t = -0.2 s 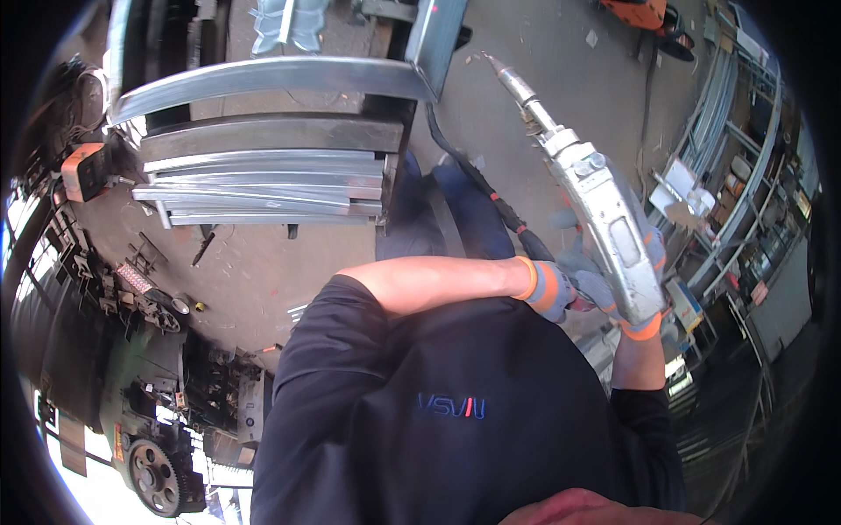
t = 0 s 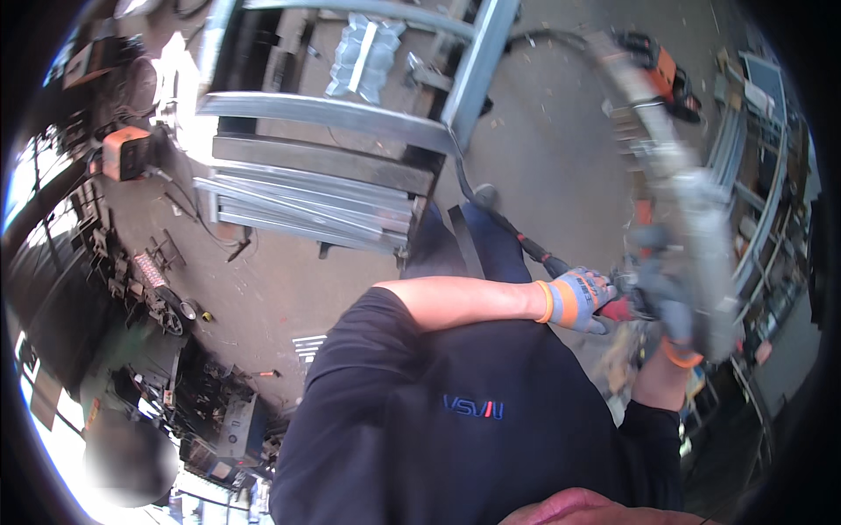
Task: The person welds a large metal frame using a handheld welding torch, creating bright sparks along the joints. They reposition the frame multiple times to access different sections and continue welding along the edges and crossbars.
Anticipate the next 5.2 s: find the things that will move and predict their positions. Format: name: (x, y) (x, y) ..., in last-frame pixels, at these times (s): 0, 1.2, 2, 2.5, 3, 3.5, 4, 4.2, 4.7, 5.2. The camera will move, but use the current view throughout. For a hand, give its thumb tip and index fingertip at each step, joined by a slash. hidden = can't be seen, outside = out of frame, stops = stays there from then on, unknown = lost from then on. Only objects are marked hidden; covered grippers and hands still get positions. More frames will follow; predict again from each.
handheld laser welding torch: (683, 210) hidden outside outside outside outside outside outside outside outside
black welding cable with red tape: (545, 259) (636, 6) outside outside outside outside outside outside outside outside
left hand: (600, 325)/(603, 301) (563, 67)/(539, 54) outside outside outside outside outside outside outside outside

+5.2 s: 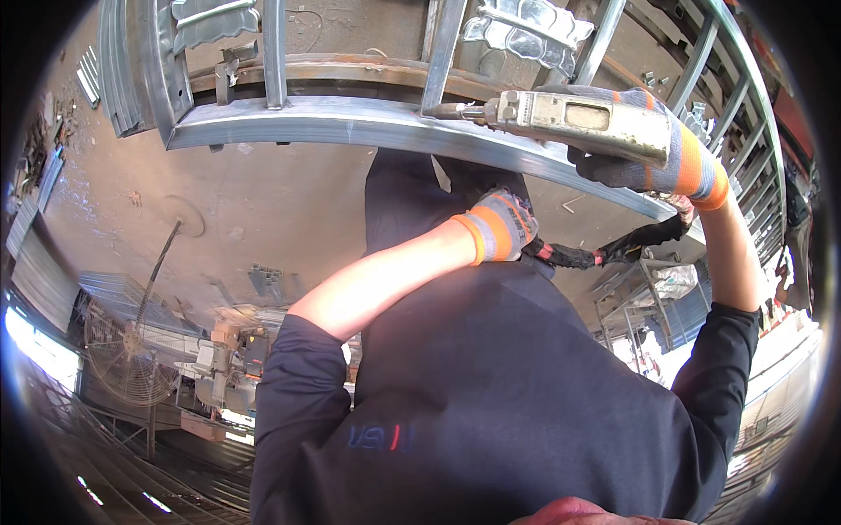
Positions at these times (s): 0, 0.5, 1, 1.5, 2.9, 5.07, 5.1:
handheld laser welding torch: (578, 122) (581, 127) (580, 128) (583, 132) (665, 162) (662, 169) (663, 169)
black welding cable with red tape: (581, 259) (580, 257) (580, 257) (582, 257) (615, 263) (635, 267) (635, 268)
left hand: (510, 250)/(511, 228) (509, 249)/(510, 229) (509, 249)/(512, 229) (509, 250)/(514, 228) (565, 261)/(555, 234) (585, 270)/(579, 248) (585, 270)/(579, 248)
right hand: (593, 172)/(571, 130) (591, 173)/(570, 132) (593, 184)/(571, 136) (595, 187)/(575, 137) (659, 198)/(650, 161) (663, 211)/(647, 173) (663, 211)/(648, 173)

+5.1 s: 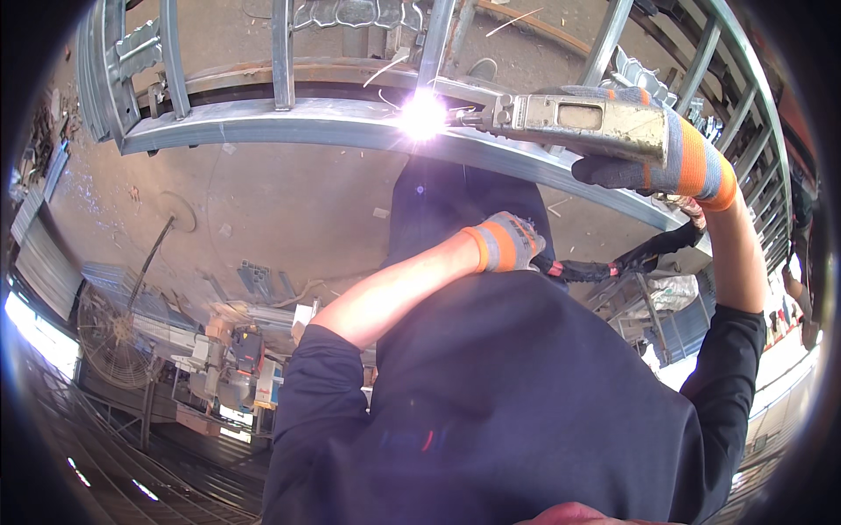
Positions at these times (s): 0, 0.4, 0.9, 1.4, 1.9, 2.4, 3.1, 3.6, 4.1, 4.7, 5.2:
handheld laser welding torch: (578, 125) (609, 103) (412, 49) (382, 55) (381, 57) (396, 58) (411, 57) (653, 124) (665, 179) stops
black welding cable with red tape: (594, 272) (587, 269) (571, 267) (565, 265) (565, 266) (565, 265) (567, 266) (612, 285) (638, 300) stops
left hand: (530, 273)/(524, 247) (527, 271)/(517, 248) (503, 259)/(496, 243) (496, 258)/(492, 242) (495, 258)/(490, 242) (495, 257)/(491, 244) (497, 259)/(492, 243) (555, 276)/(549, 256) (585, 272)/(584, 271) stops
right hand: (585, 183)/(557, 132) (608, 162)/(578, 107) (445, 105)/(409, 70) (411, 118)/(364, 77) (407, 124)/(362, 80) (423, 125)/(383, 77) (444, 124)/(395, 79) (652, 176)/(628, 125) (673, 225)/(658, 186) (669, 229)/(654, 187) (669, 233)/(654, 194)

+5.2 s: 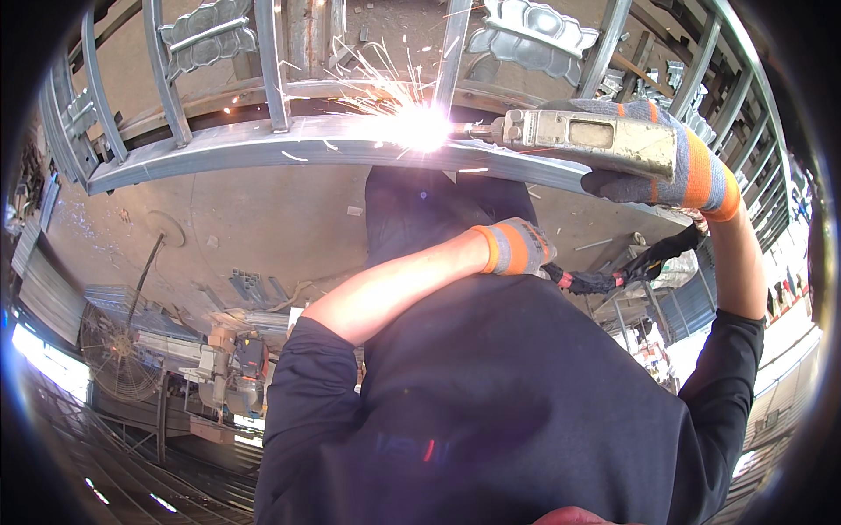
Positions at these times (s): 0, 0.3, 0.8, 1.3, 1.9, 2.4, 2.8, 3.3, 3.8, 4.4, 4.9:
handheld laser welding torch: (586, 138) (589, 141) (595, 144) (642, 148) (675, 177) (660, 171) (665, 174) (662, 173) (666, 176) (710, 188) (713, 203)
black welding cable with red tape: (599, 282) (597, 283) (597, 282) (591, 284) (636, 289) (644, 287) (643, 287) (642, 285) (643, 285) (651, 292) (678, 295)
left hand: (533, 266)/(530, 259) (539, 278)/(530, 257) (538, 279)/(529, 257) (538, 283)/(527, 259) (596, 280)/(588, 263) (594, 267)/(591, 265) (595, 272)/(590, 264) (594, 268)/(591, 264) (595, 268)/(592, 264) (620, 285)/(608, 267) (639, 268)/(640, 267)
right hand: (597, 208)/(574, 158) (599, 208)/(576, 155) (602, 212)/(578, 158) (642, 198)/(619, 146) (679, 216)/(671, 189) (670, 212)/(657, 177) (671, 219)/(655, 175) (669, 216)/(654, 172) (673, 223)/(659, 177) (708, 221)/(698, 196) (714, 235)/(709, 210)

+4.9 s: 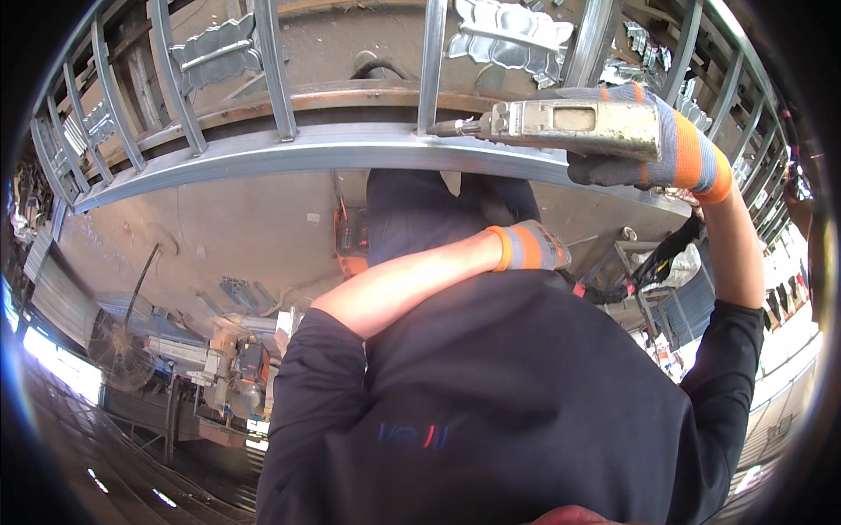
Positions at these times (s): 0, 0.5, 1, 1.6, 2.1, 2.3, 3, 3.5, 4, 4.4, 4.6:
handheld laser welding torch: (574, 125) (558, 124) (558, 123) (566, 126) (596, 128) (651, 141) (653, 154) (653, 158) (652, 160) (658, 163) (667, 161)
black welding cable with red tape: (608, 295) (605, 291) (607, 289) (606, 289) (609, 291) (632, 296) (649, 298) stops
left hand: (542, 259)/(544, 258) (539, 256)/(538, 255) (537, 257)/(536, 257) (536, 256)/(537, 257) (551, 263)/(547, 256) (579, 279)/(570, 262) (593, 265)/(591, 259) (592, 266)/(590, 262) (599, 282)/(592, 264) (605, 287)/(594, 264) (609, 291)/(595, 268)
right hand: (590, 182)/(571, 140) (578, 179)/(551, 125) (580, 178)/(557, 126) (588, 180)/(562, 130) (612, 184)/(589, 136) (659, 194)/(641, 151) (666, 193)/(645, 157) (664, 204)/(643, 160) (666, 206)/(650, 162) (671, 208)/(654, 167) (681, 206)/(664, 166)

